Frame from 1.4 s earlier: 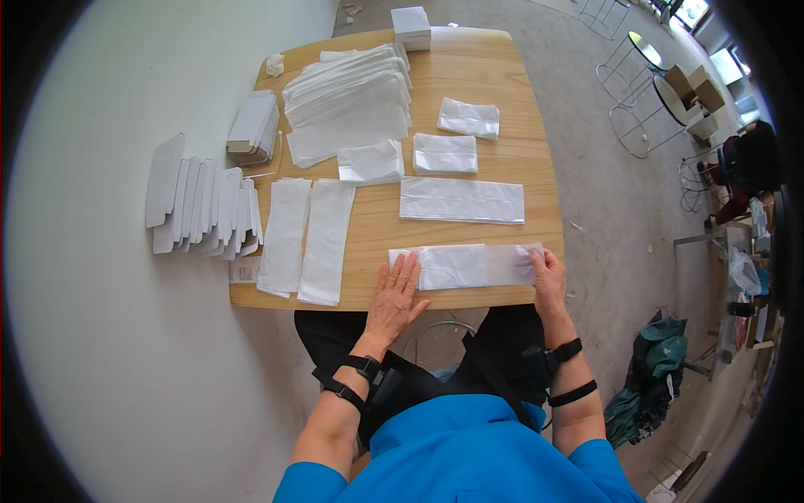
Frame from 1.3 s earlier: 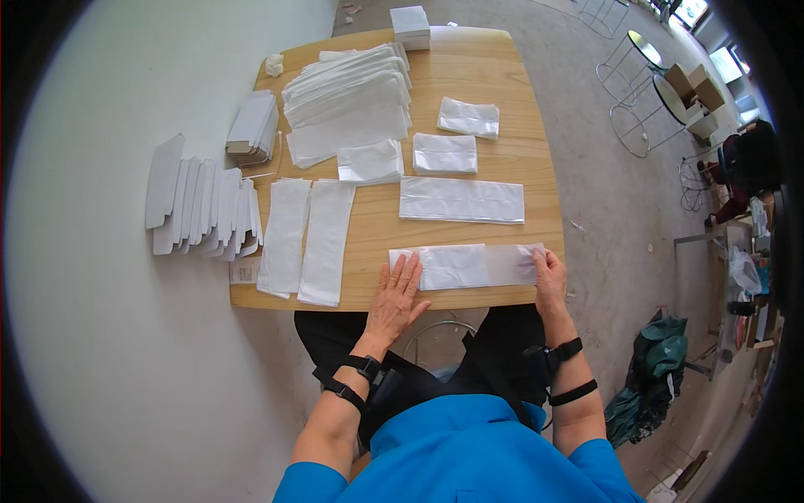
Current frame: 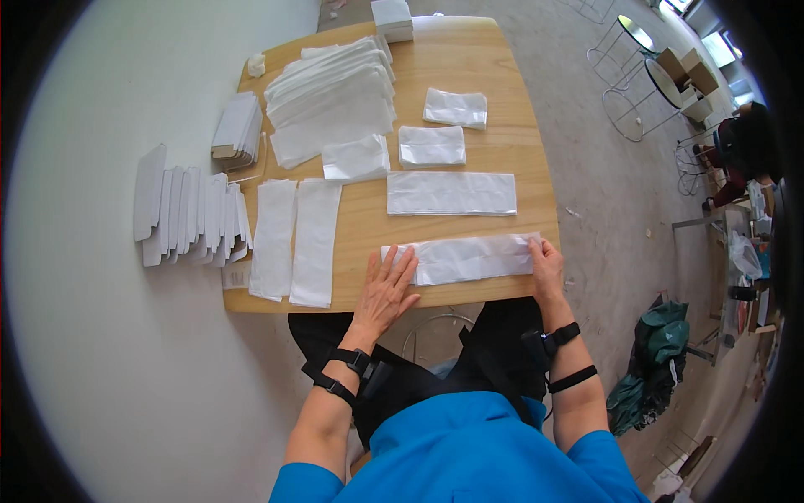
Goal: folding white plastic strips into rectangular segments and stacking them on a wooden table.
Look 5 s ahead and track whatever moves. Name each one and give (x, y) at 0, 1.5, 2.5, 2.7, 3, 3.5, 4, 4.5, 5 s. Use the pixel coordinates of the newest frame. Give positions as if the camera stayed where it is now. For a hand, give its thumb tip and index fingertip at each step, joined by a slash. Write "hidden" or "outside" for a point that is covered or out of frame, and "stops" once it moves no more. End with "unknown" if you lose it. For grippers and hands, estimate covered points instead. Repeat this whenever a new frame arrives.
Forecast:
left hand: (418, 297)/(417, 259) (404, 281)/(401, 275) (380, 268)/(379, 268) (425, 276)/(418, 275) (429, 277)/(426, 268) (425, 278)/(415, 254) (420, 281)/(418, 266) (417, 277)/(415, 270) (410, 261)/(409, 256)
right hand: (531, 240)/(526, 240) (434, 263)/(428, 259) (431, 257)/(428, 257) (437, 258)/(433, 265) (467, 255)/(468, 265) (467, 254)/(471, 263) (468, 255)/(473, 264) (471, 257)/(475, 263) (490, 250)/(488, 247)

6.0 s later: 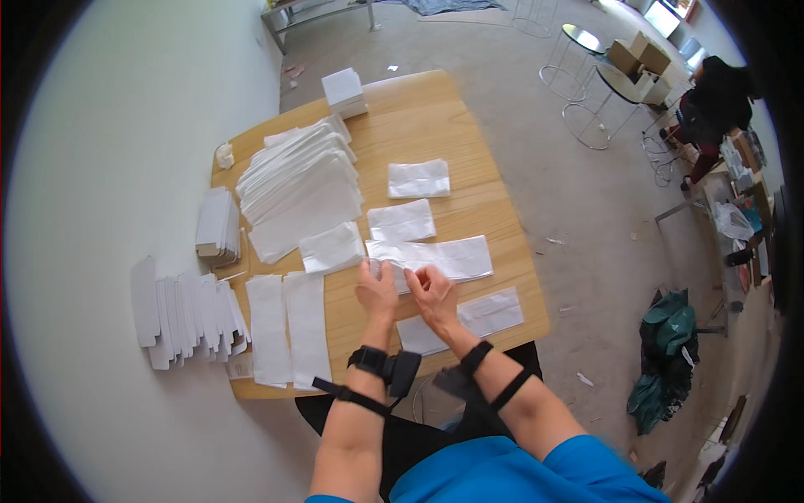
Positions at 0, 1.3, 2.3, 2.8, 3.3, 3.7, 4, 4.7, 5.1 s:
white plastic strip: (430, 258) (410, 332) stops
left hand: (389, 262)/(377, 262) (357, 345)/(357, 346) (445, 325)/(445, 326) (449, 327)/(447, 326) (445, 324)/(443, 327) (441, 321)/(441, 328) (443, 318)/(445, 328) (440, 316)/(445, 326) (445, 321)/(443, 328)
right hand: (407, 275)/(412, 282) (457, 317)/(471, 305) (458, 321)/(472, 314) (455, 328)/(461, 314) (454, 327)/(462, 314) (462, 321)/(470, 307) (457, 321)/(464, 307) (458, 335)/(466, 320) (448, 333)/(457, 317)

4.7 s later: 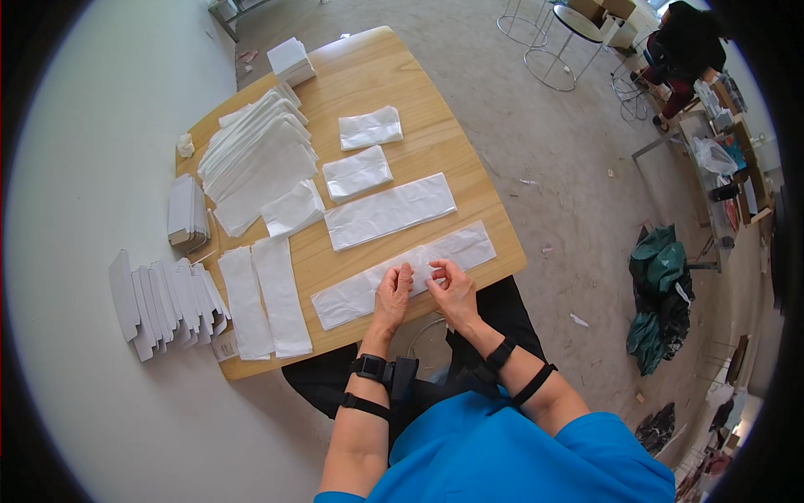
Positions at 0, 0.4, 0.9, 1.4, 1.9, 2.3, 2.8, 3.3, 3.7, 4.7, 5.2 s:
white plastic strip: (471, 246) (471, 246) (471, 246) (471, 246) (471, 246) (471, 246) (471, 246) (471, 246) (471, 246) (471, 246) (453, 253)
white plastic strip: (377, 288) (376, 288) (375, 287) (374, 286) (374, 287) (373, 287) (374, 286) (374, 286) (372, 286) (336, 307) (326, 307)
left hand: (405, 264)/(414, 275) (412, 269)/(412, 277) (407, 269)/(408, 275) (409, 270)/(410, 277) (407, 269)/(409, 278) (410, 268)/(412, 273) (410, 271)/(409, 275) (409, 267)/(409, 272) (404, 269)/(406, 275) (270, 334)/(266, 331) (418, 274)/(416, 263)
right hand: (428, 281)/(434, 265) (416, 280)/(423, 263) (430, 273)/(435, 258) (420, 275)/(425, 257) (424, 264)/(429, 250) (419, 266)/(423, 252) (422, 268)/(425, 252) (425, 265)/(429, 251) (437, 259)/(438, 247) (421, 263)/(417, 253) (463, 246)/(464, 240)

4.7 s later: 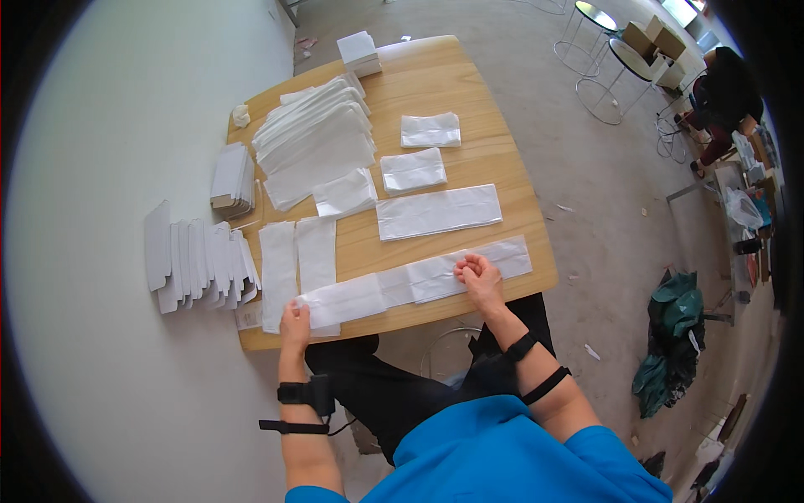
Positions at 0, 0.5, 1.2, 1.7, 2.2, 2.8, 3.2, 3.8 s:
white plastic strip: (506, 258) (497, 263) (491, 265) (447, 272) (446, 276) (444, 278) (445, 277) (454, 277)
left hand: (303, 308)/(300, 304) (462, 276)/(462, 266) (471, 283)/(465, 252) (432, 275)/(414, 266) (430, 272)/(408, 255) (418, 277)/(404, 260) (414, 270)/(402, 259) (429, 270)/(437, 272)
right hand: (465, 268)/(463, 257) (507, 259)/(509, 254) (526, 263)/(531, 257) (450, 291)/(454, 281) (477, 264)/(483, 268) (479, 264)/(483, 268) (479, 264)/(484, 268) (489, 255)/(489, 249)

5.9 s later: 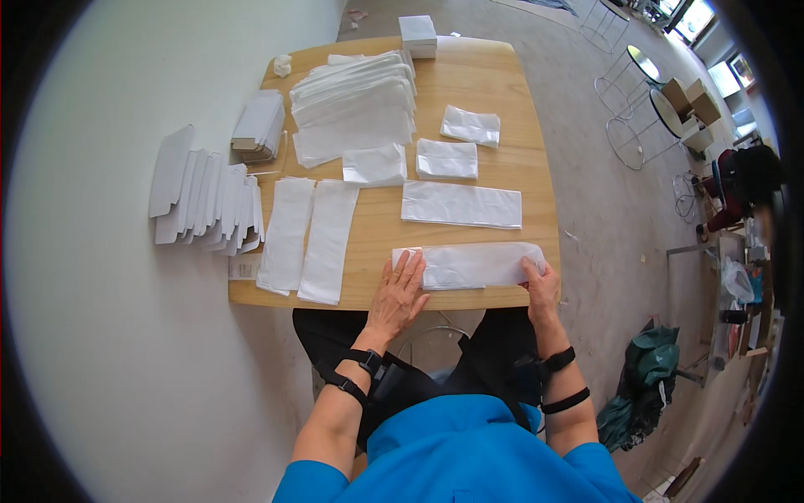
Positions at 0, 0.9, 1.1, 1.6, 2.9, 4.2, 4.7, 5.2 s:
left hand: (427, 297)/(424, 260) (423, 300)/(423, 265) (422, 299)/(421, 266) (420, 299)/(421, 266) (416, 292)/(412, 274) (390, 270)/(391, 271) (445, 283)/(443, 280) (424, 273)/(423, 266)
right hand: (524, 259)/(522, 258) (535, 261)/(541, 257) (558, 268)/(565, 261) (542, 285)/(551, 275) (439, 273)/(441, 259) (439, 269)/(441, 257) (452, 261)/(455, 277) (474, 262)/(479, 272)

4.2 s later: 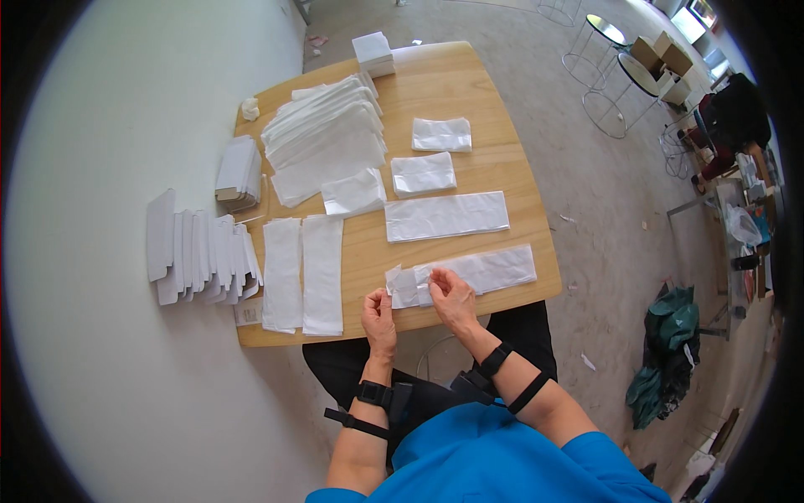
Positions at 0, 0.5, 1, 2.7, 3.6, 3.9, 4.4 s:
left hand: (387, 293)/(388, 294) (440, 297)/(438, 295) (420, 290)/(419, 283) (421, 295)/(415, 298) (448, 297)/(430, 271) (415, 270)/(431, 276) (416, 294)/(417, 298)
right hand: (434, 283)/(435, 271) (445, 274)/(452, 289) (468, 269)/(475, 279) (499, 286)/(501, 281) (476, 267)/(479, 259) (472, 257)/(466, 258) (487, 267)/(483, 268)

